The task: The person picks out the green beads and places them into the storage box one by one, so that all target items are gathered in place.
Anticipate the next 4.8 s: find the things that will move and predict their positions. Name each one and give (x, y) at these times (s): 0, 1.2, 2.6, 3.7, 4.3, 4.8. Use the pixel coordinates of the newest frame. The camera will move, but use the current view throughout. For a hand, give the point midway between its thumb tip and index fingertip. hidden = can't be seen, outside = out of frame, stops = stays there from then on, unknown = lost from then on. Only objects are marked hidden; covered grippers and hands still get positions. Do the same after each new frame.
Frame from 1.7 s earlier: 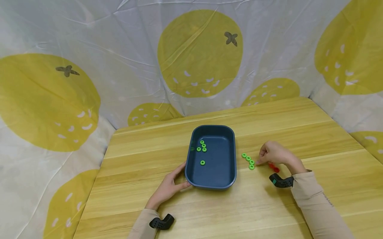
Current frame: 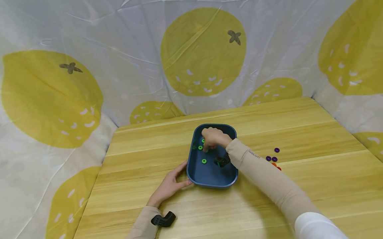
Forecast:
right hand: (201, 150) (201, 150) (247, 148) (244, 155) stops

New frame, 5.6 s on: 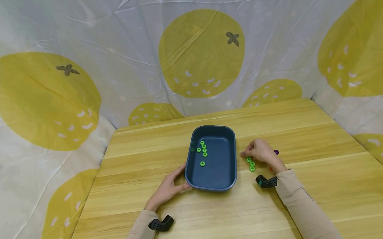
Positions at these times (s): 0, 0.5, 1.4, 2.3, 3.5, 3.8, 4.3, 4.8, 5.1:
green ring bead: (244, 156) hidden hidden (207, 159) stops
right hand: (241, 155) (242, 152) (201, 153) (202, 159) (240, 147) (247, 154) (247, 159) stops

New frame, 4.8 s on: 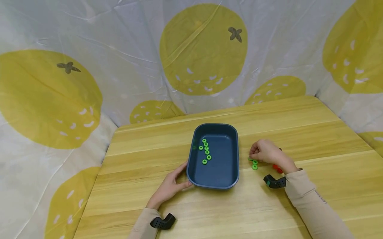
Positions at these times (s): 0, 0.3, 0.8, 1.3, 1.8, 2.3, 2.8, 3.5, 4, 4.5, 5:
green ring bead: (251, 159) (250, 158) (250, 158) (249, 158) (249, 158) hidden hidden hidden (210, 162) stops
right hand: (247, 158) (247, 158) (246, 158) (246, 158) (246, 158) (246, 157) (241, 141) (204, 153) (203, 160) stops

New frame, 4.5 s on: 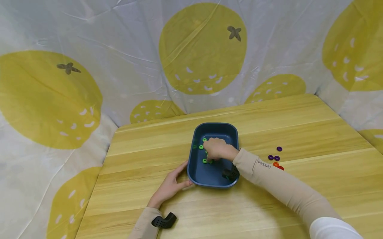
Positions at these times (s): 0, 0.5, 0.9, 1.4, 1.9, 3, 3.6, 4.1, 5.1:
right hand: (203, 160) (204, 160) (205, 155) (224, 145) (253, 156) (249, 161) (249, 161) (249, 158) (207, 152)

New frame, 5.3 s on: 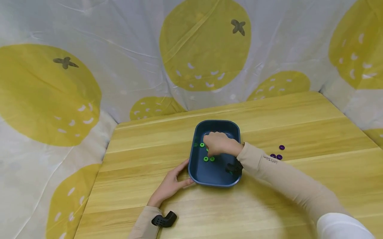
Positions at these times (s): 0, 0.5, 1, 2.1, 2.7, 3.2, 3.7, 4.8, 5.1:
right hand: (205, 155) (203, 162) (204, 161) (245, 150) (251, 164) (253, 164) (253, 162) (246, 147) (222, 140)

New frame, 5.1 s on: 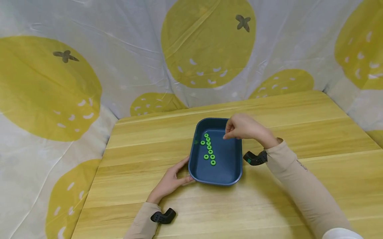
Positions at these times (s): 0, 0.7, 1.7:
right hand: (223, 139) (212, 153) (212, 152)

